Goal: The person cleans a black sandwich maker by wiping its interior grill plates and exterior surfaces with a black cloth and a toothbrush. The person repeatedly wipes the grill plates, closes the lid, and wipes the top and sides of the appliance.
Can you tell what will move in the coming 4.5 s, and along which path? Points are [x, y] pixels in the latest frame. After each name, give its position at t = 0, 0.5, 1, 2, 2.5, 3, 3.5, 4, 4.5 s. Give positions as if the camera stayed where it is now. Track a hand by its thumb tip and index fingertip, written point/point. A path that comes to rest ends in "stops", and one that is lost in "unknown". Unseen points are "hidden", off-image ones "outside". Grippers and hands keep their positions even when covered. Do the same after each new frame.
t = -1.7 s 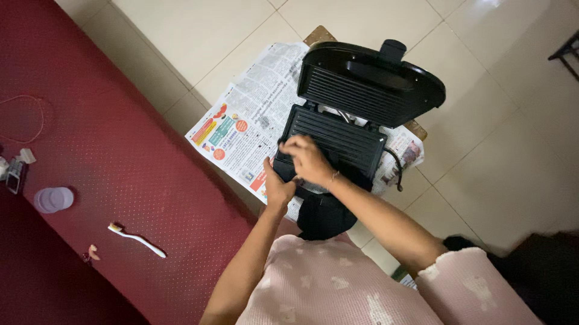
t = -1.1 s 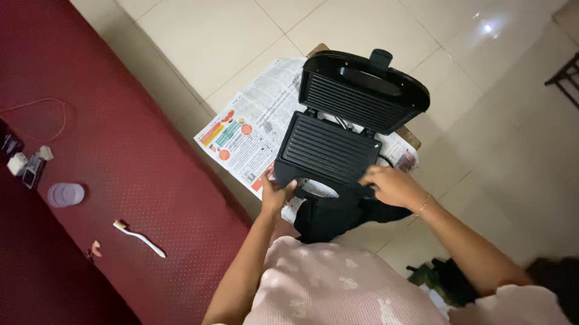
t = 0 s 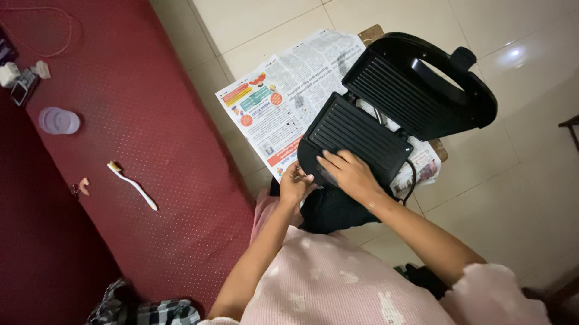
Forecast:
black cloth: [333, 208] [335, 211] [338, 210] [290, 217] [187, 204] [171, 187] [172, 178] stops
white and yellow toothbrush: [134, 184] [134, 184] [134, 184] [134, 184] [127, 203] [133, 205] [150, 194] [310, 178] [344, 180]
left hand: [311, 178]/[306, 163] [314, 180]/[307, 164] [313, 180]/[307, 163] [199, 198]/[194, 195] [146, 213]/[136, 222] [149, 215]/[152, 220] [169, 213]/[175, 214] [265, 189]/[260, 174] [311, 178]/[294, 152]
right hand: [336, 172]/[320, 157] [341, 174]/[326, 157] [337, 169]/[319, 153] [261, 215]/[255, 202] [143, 194]/[145, 184] [114, 183]/[119, 171] [149, 187]/[147, 189] [311, 188]/[310, 165] [343, 187]/[327, 167]

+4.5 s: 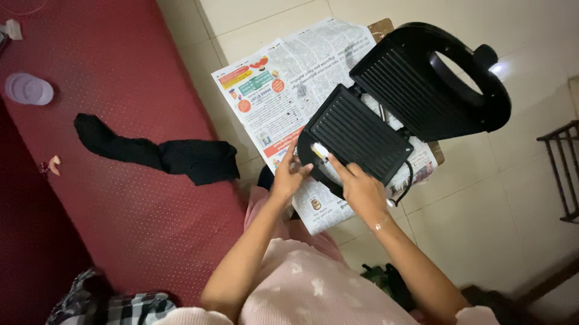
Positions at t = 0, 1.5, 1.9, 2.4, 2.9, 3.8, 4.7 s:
black cloth: [159, 155] [159, 155] [159, 155] [159, 155] [159, 155] [159, 155] [171, 167]
white and yellow toothbrush: [348, 172] [353, 174] [352, 169] [364, 183] [365, 188] [310, 92] [310, 101]
left hand: [312, 167]/[297, 139] [313, 170]/[299, 142] [314, 170]/[301, 142] [313, 170]/[298, 144] [312, 170]/[298, 144] [255, 178]/[244, 170] [201, 180]/[199, 186]
right hand: [346, 179]/[332, 158] [354, 181]/[335, 157] [354, 175]/[333, 151] [365, 188]/[341, 165] [364, 197]/[339, 174] [310, 94]/[303, 95] [221, 197]/[214, 192]

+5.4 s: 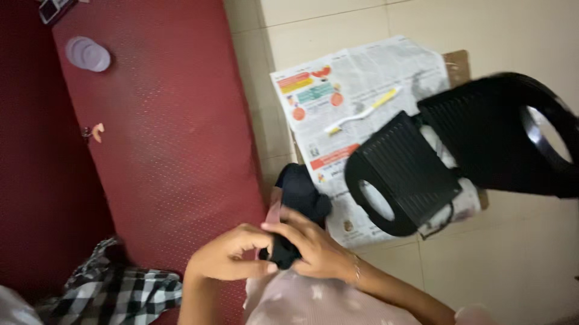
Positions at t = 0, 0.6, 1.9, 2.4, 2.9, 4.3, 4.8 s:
black cloth: [291, 221] [368, 232] [376, 225] [375, 230] [372, 223] [386, 229] [384, 231]
left hand: [270, 260]/[272, 256] [346, 182]/[340, 158] [343, 180]/[340, 160] stops
right hand: [284, 254]/[275, 218] [371, 174]/[369, 161] [374, 187]/[369, 169] [382, 196]/[374, 180] [373, 179]/[366, 167] [382, 187]/[376, 176] [375, 184]/[371, 172]

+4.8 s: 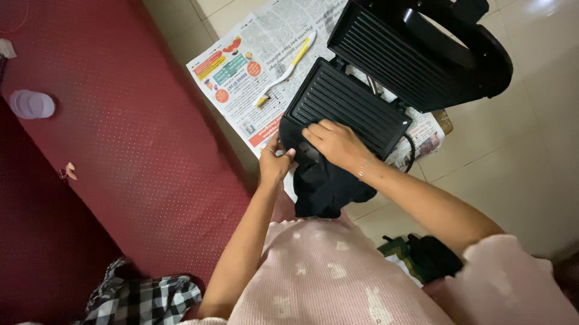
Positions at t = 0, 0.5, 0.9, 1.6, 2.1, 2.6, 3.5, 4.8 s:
black cloth: [326, 183] [332, 190] [348, 185] [407, 199] [399, 204] [412, 207] [398, 152] [428, 238]
left hand: [294, 151]/[285, 130] [292, 151]/[282, 132] [276, 137]/[289, 131] [319, 137]/[310, 115] [351, 139]/[354, 117] [372, 236]/[385, 200] [321, 146]/[330, 111] [321, 144]/[329, 112]
right hand: [314, 142]/[306, 132] [332, 150]/[323, 138] [306, 157]/[294, 140] [435, 188]/[433, 172] [420, 213]/[419, 212] [450, 201]/[449, 192] [353, 147]/[350, 131] [415, 210]/[406, 205]

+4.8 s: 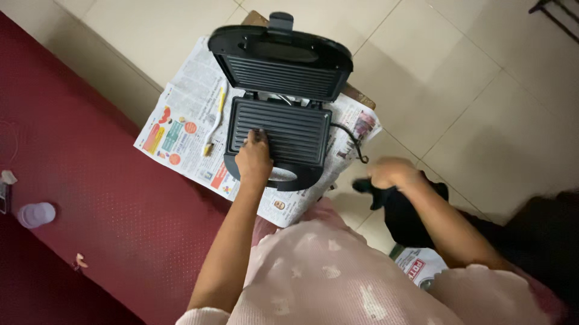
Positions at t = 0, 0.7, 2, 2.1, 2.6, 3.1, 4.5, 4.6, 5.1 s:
black cloth: [398, 200] [343, 193] [330, 155] [314, 147] [258, 88] [341, 131] [321, 79] [347, 109] [268, 69]
left hand: [268, 159]/[260, 129] [262, 149]/[260, 129] [262, 152]/[262, 128] [261, 153]/[262, 129] [265, 154]/[265, 132] [269, 162]/[262, 130] [276, 168]/[266, 133] stops
right hand: [375, 181]/[369, 178] [327, 148]/[313, 137] [330, 129]/[322, 115] [318, 116]/[305, 99] [217, 88]/[203, 74] [337, 121]/[334, 116] [344, 76]/[329, 52] [374, 71]/[355, 41] [219, 34]/[241, 27]

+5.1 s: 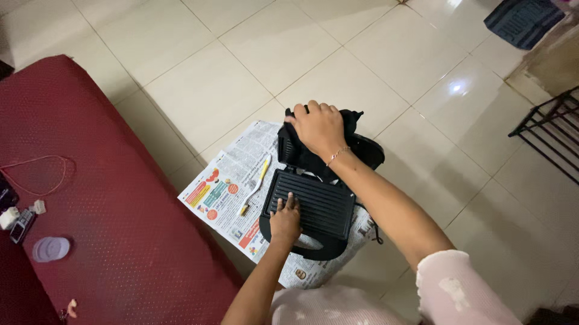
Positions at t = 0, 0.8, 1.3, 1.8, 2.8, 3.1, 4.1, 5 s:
black cloth: [318, 149] [329, 215] [292, 230] [391, 270] [333, 255] [333, 262] [372, 296] [360, 264]
left hand: [299, 229]/[296, 196] [277, 224]/[260, 207] [275, 231]/[258, 206] [276, 228]/[259, 206] [274, 223]/[270, 217] [270, 222]/[268, 215] [265, 221]/[266, 214] [315, 231]/[289, 200]
right hand: [287, 120]/[304, 117] [337, 192]/[347, 181] [281, 212]/[269, 199] [388, 244]/[379, 238] [314, 253]/[300, 234] [330, 259]/[320, 241] [353, 276]/[367, 276] [344, 239]/[363, 240]

